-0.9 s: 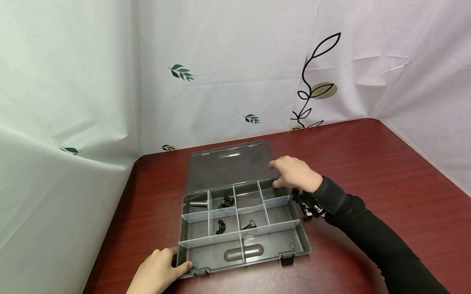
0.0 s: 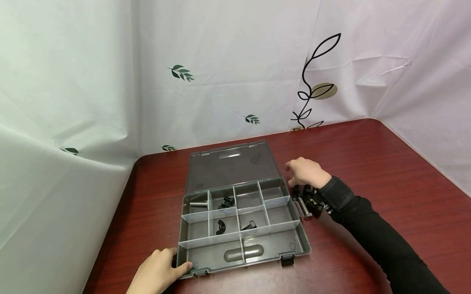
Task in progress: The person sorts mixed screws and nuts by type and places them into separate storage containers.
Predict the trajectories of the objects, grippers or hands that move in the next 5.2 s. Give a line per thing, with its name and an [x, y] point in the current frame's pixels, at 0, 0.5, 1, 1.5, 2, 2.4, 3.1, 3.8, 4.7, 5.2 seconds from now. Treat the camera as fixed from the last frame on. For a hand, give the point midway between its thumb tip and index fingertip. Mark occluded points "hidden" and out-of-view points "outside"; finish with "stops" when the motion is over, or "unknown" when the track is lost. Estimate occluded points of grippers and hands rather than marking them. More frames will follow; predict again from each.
right hand: [286, 178] [291, 188] [293, 190] [295, 188] [292, 184] [293, 182] [282, 181] [266, 183] [254, 183] [246, 185]

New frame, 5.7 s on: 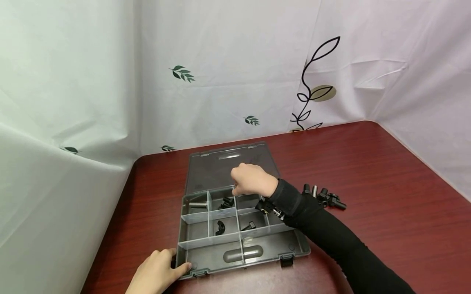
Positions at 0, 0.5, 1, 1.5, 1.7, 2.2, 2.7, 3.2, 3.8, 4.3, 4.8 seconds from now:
right hand: [235, 191] [224, 195] [218, 197] [213, 193] [213, 188] [221, 184] [245, 175] [260, 171] [279, 169] [288, 169] [302, 180]

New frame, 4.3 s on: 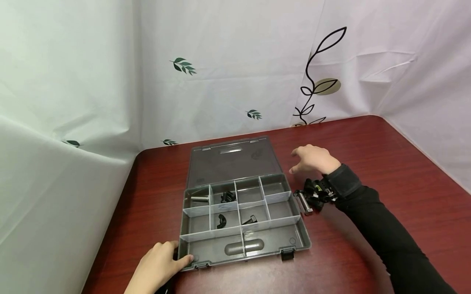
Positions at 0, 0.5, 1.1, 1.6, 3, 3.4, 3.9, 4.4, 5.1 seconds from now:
thick black hex bolt: [308, 186] [308, 186] [308, 185] [308, 185] [307, 178] [303, 176] [295, 178] [287, 182] [277, 188]
right hand: [290, 164] [305, 175] [305, 186] [306, 188] [307, 179] [308, 176] [299, 178] [291, 183] [280, 188]

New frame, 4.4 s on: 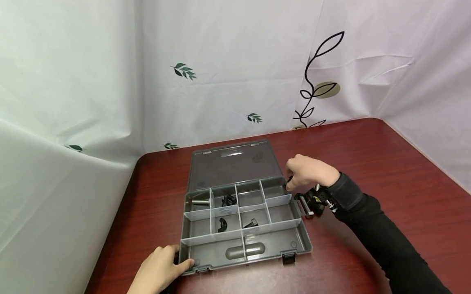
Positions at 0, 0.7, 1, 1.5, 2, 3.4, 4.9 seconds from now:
thick black hex bolt: [287, 185] [277, 191] [271, 193] [262, 197] [254, 203] [251, 217] [251, 217]
right hand: [291, 185] [280, 191] [275, 192] [264, 199] [256, 205] [246, 195] [293, 184]

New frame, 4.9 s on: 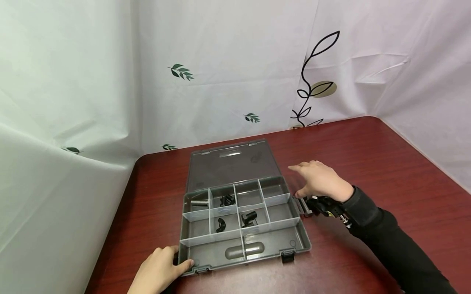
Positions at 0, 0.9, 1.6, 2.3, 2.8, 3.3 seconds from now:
small shiny metal nut: hidden [297, 195] [296, 194] [296, 193] [296, 187] [288, 184]
right hand: [291, 183] [301, 198] [297, 196] [296, 193] [296, 187] [289, 183]

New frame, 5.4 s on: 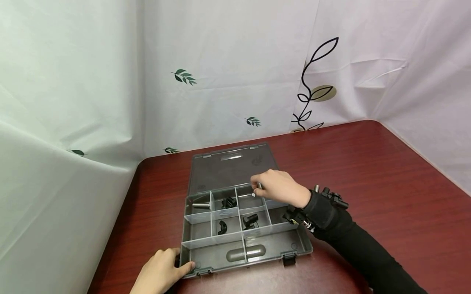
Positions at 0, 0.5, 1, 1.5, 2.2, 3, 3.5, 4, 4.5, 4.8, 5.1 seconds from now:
small shiny metal nut: [254, 194] [241, 201] [229, 210] [222, 217] [227, 219] [232, 221] stops
right hand: [251, 194] [240, 200] [229, 206] [220, 215] [216, 217] [241, 201] [254, 192] [270, 187] [286, 189] [291, 195] [298, 203]

